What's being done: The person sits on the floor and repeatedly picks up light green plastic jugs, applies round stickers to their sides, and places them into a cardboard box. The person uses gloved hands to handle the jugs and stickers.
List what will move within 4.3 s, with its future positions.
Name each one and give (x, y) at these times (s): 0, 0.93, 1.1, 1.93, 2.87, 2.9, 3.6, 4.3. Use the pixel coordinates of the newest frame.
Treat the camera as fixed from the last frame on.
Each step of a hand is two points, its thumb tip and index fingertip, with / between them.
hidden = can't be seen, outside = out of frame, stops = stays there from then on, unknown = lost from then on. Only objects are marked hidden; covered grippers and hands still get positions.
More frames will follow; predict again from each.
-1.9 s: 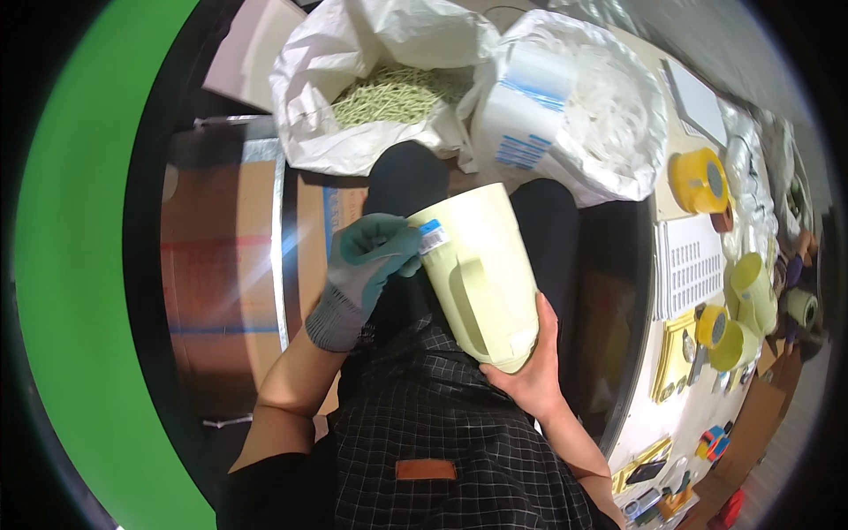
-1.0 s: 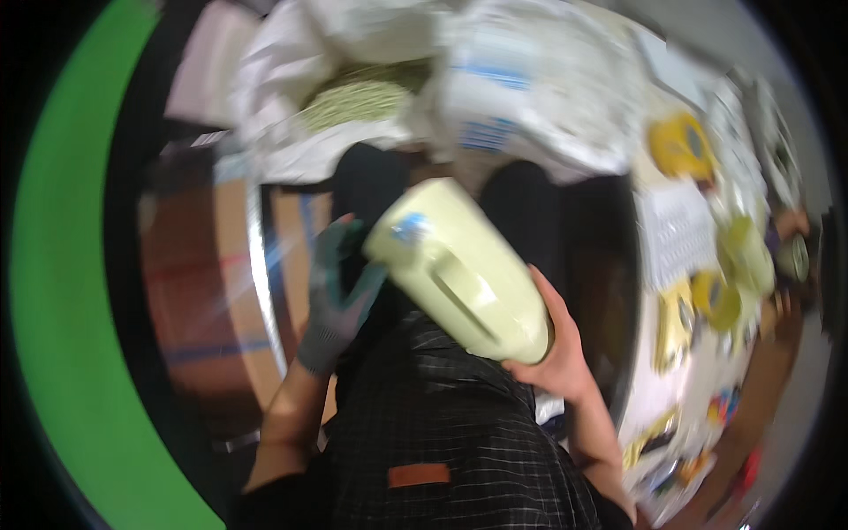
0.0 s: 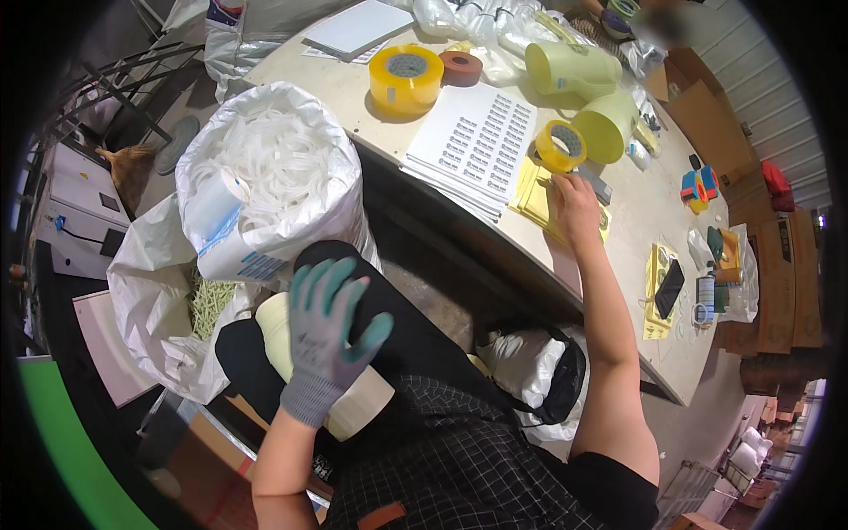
light green plastic jug: (322, 364) (327, 359) (327, 359) (326, 369) (321, 366) (319, 366) (326, 371) (345, 324)
small knife with taped handle: (559, 182) (454, 155) (428, 151) (323, 346) (342, 320) (349, 328) (602, 256) (600, 237)
small clear logo label: hidden hidden (415, 154) (322, 361) (311, 358) (309, 358) hidden hidden
left hand: (382, 320)/(362, 280) (474, 224)/(471, 177) (472, 235)/(461, 201) (352, 393)/(314, 385) (331, 388)/(305, 377) (323, 387)/(297, 376) (275, 286)/(251, 255) (548, 247)/(561, 221)
right hand: (560, 189)/(557, 176) (472, 125)/(491, 132) (427, 153)/(446, 159) (326, 355)/(342, 338) (342, 336)/(349, 306) (347, 333)/(353, 306) (592, 255)/(598, 238) (594, 245)/(600, 231)

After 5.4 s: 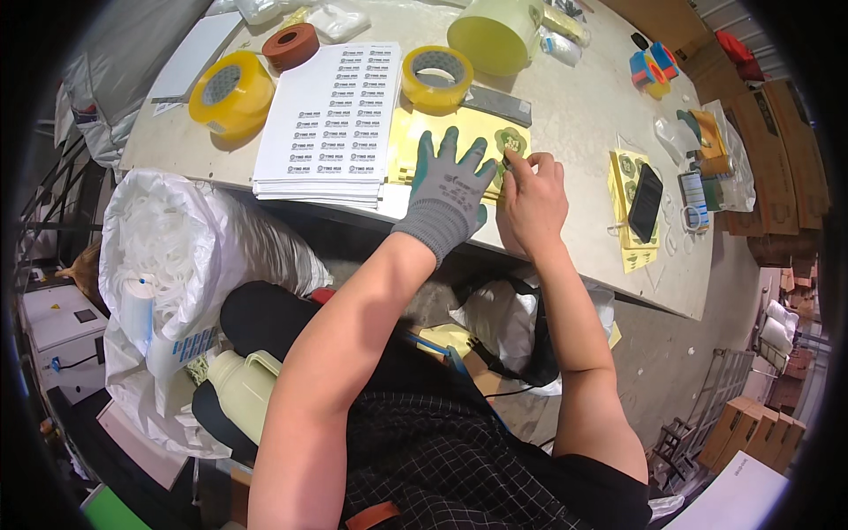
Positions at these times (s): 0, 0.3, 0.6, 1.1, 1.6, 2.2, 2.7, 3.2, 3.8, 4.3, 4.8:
light green plastic jug: (246, 391) (246, 391) (246, 391) (246, 391) (246, 391) (244, 448) (252, 439) (235, 447) outside hidden hidden
small knife with taped handle: hidden hidden (521, 204) (234, 461) (253, 482) (225, 461) (236, 454) (287, 462) outside hidden hidden
green flower-shaped sticker: (505, 172) (585, 124) (501, 148) (220, 433) (234, 474) (236, 459) (243, 459) (238, 447) hidden hidden hidden
left hand: (474, 206)/(489, 158) (482, 205)/(492, 157) (477, 253)/(484, 202) (279, 455)/(276, 445) (259, 451)/(257, 441) (280, 445)/(258, 443) (312, 443)/(292, 434) (321, 447)/(284, 448) (291, 457)/(251, 456) (269, 490)/(262, 506) (224, 529)/outside
right hand: (507, 175)/(508, 157) (596, 145)/(590, 130) (535, 178)/(525, 153) (300, 409)/(269, 393) (313, 432)/(277, 422) (274, 414)/(266, 394) (283, 409)/(277, 389) (339, 429)/(301, 425) outside (336, 191)/(339, 147) (271, 344)/(258, 317)

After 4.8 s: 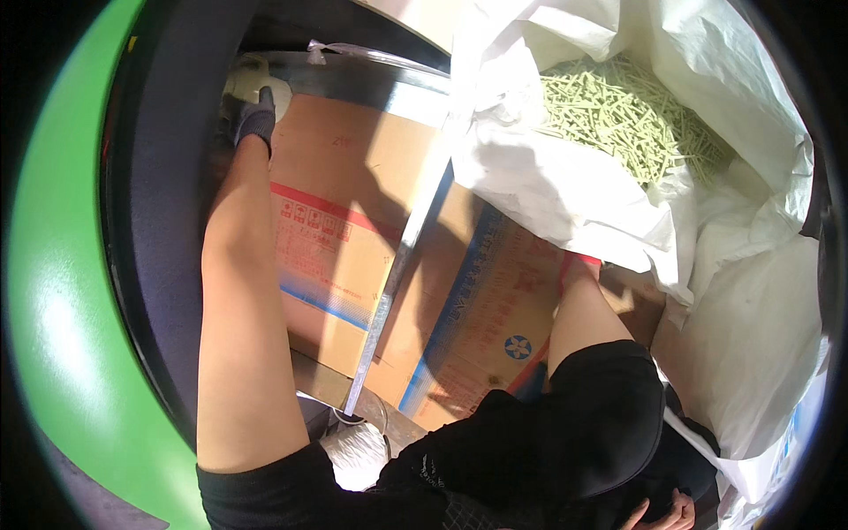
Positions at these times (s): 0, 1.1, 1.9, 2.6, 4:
light green plastic jug: (257, 90) (306, 194) outside outside outside
left hand: (273, 85)/(249, 98) (278, 217)/(289, 214) outside outside outside
right hand: (647, 495)/(676, 491) (647, 486)/(671, 476) outside outside outside

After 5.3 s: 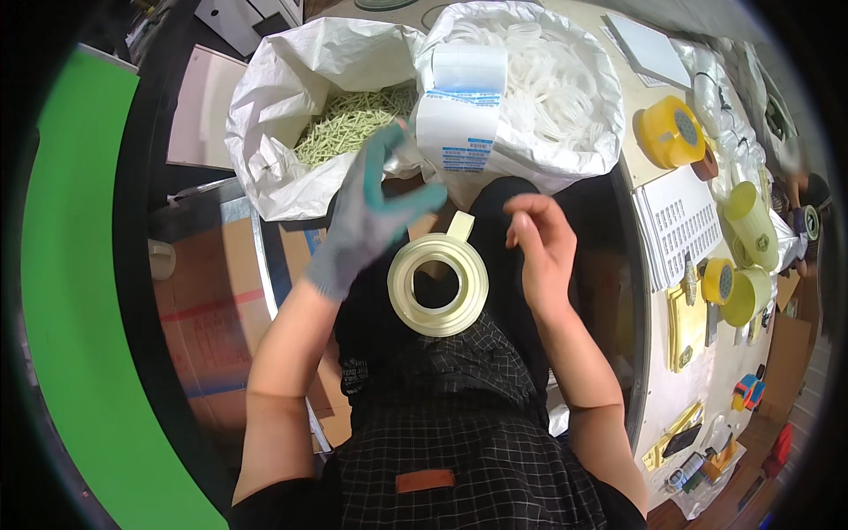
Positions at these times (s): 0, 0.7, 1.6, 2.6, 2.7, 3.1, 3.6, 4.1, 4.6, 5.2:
light green plastic jug: (437, 282) (437, 282) (467, 301) (497, 307) (472, 312) (446, 291) (443, 285) (443, 285) (451, 283) (463, 297)
small knife with taped handle: (690, 280) (690, 280) (690, 280) (690, 280) (690, 280) (673, 266) (684, 229) (637, 241) (551, 263) (503, 278)
small clear logo label: hidden hidden hidden hidden hidden hidden hidden (674, 217) (523, 260) (470, 284)
blue and white barcode sticker: hidden (473, 152) (407, 275) hidden hidden hidden hidden hidden hidden hidden
left hand: (440, 193)/(403, 135) (456, 155)/(458, 135) (383, 281)/(381, 267) (413, 326)/(415, 300) (406, 339)/(402, 311) (457, 320)/(464, 290) (630, 275)/(660, 240) (626, 270)/(654, 236) (488, 322)/(492, 297) (464, 353)/(469, 341)
right hand: (513, 219)/(506, 207) (469, 163)/(465, 149) (493, 391)/(532, 309) (562, 292)/(572, 224) (485, 247)/(494, 218) (669, 256)/(681, 247) (686, 227)/(688, 233) (679, 210)/(684, 230) (538, 260)/(555, 272) (483, 282)/(509, 283)

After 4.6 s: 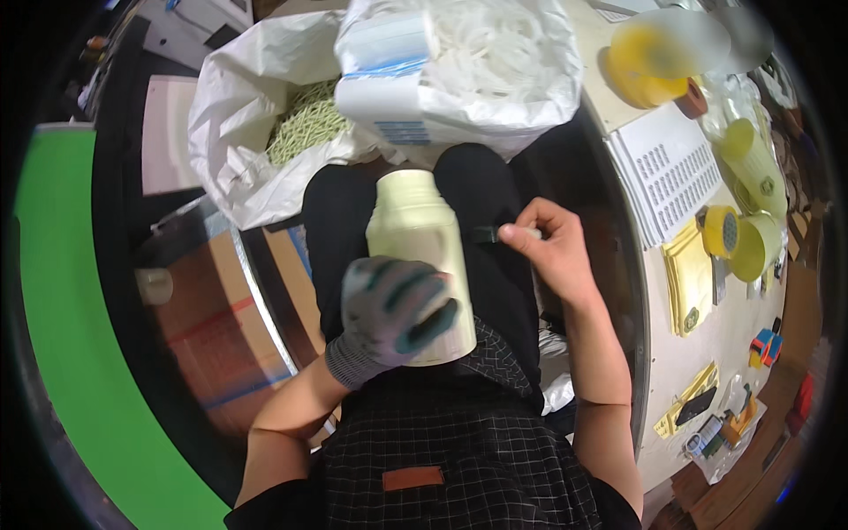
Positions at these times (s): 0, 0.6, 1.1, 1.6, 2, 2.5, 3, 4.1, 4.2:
light green plastic jug: (419, 265) (435, 276) (435, 273) (428, 272) (427, 267) (425, 273) (424, 262) (417, 276) (417, 277)
small knife with taped handle: (514, 233) (463, 256) (472, 250) (433, 161) (412, 171) (419, 165) stops
small clear logo label: (482, 235) (428, 268) (429, 262) (416, 256) (426, 250) (424, 244) (445, 240) (423, 237) (423, 237)
left hand: (446, 308)/(441, 283) (436, 339)/(435, 328) (437, 323)/(424, 289) (411, 311)/(413, 293) (470, 322)/(472, 303) (439, 306)/(435, 290) (515, 306)/(509, 292) (348, 304)/(340, 285) (361, 306)/(354, 286)
right hand: (498, 232)/(521, 242) (441, 264)/(469, 261) (445, 258)/(481, 245) (399, 175)/(413, 152) (386, 189)/(404, 177) (393, 182)/(410, 169) (401, 179)/(419, 174) (401, 178)/(412, 169) (402, 177)/(412, 168)

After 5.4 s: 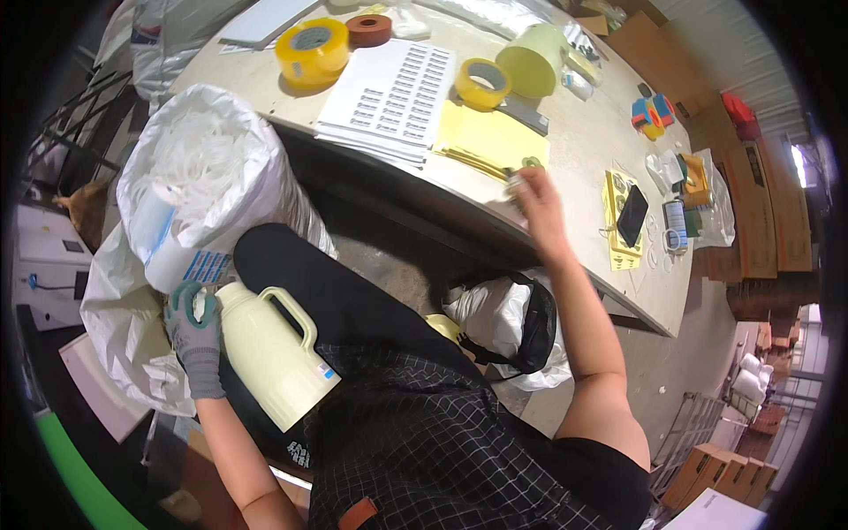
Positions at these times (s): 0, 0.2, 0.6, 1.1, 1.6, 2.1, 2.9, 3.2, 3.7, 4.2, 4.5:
light green plastic jug: (273, 355) (278, 324) (278, 324) (278, 324) (278, 324) (253, 363) (241, 364) (264, 290) outside stops
small knife with taped handle: (514, 185) (555, 167) (547, 167) (552, 189) (355, 246) (267, 306) (312, 350) (405, 298) (531, 46) (508, 185) (447, 257)
green flower-shaped sticker: (531, 166) (531, 166) (531, 174) (529, 186) (335, 290) (267, 349) (254, 359) (290, 245) (511, 13) stops
yellow sticker backing sheet: (492, 142) (492, 142) (492, 142) (492, 142) (492, 142) (492, 142) (492, 142) (492, 142) (492, 142) (503, 146) (433, 272)
left hand: (209, 292)/(202, 280) (353, 227)/(349, 195) (511, 182)/(512, 153) (512, 196)/(514, 150) (394, 379)/(373, 341) (335, 385)/(274, 380) (301, 400)/(274, 389) (337, 396)/(291, 383) (360, 363)/(342, 339) (367, 362)/(358, 339) (369, 363)/(360, 340)
right hand: (518, 185)/(513, 179) (556, 163)/(561, 168) (543, 162)/(553, 164) (539, 190)/(563, 184) (338, 262)/(364, 240) (259, 333)/(278, 299) (311, 369)/(283, 320) (364, 301)/(376, 274) (492, 57)/(518, 47) (506, 190)/(502, 175) (438, 255)/(439, 254)

